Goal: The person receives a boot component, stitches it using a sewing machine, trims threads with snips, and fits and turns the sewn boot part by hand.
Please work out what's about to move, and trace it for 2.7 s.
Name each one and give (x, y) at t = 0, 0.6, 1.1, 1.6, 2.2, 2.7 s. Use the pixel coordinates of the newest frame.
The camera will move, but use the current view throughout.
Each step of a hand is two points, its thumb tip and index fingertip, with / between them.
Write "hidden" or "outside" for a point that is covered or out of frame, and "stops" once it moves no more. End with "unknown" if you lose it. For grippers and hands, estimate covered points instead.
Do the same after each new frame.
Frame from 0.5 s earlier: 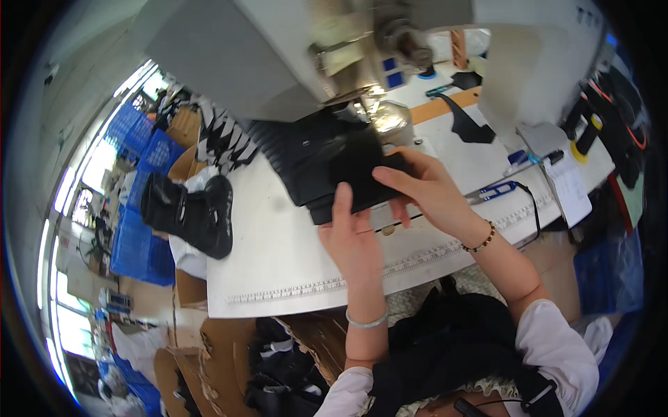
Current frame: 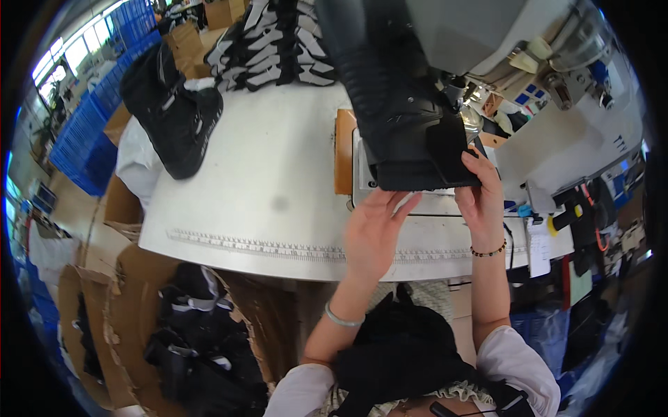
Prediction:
black boot upper with ribbed panel: (391, 99) (394, 86) (392, 85) (385, 88) (377, 106) (377, 88)
left hand: (377, 204)/(394, 180) (378, 203)/(396, 178) (369, 191)/(395, 172) (376, 150)/(394, 127) (374, 147)/(389, 124) (379, 145)/(401, 119)
right hand: (468, 156)/(462, 153) (474, 154)/(462, 145) (469, 156)/(459, 149) (458, 158)/(450, 149) (460, 162)/(452, 152) (406, 154)/(410, 119)

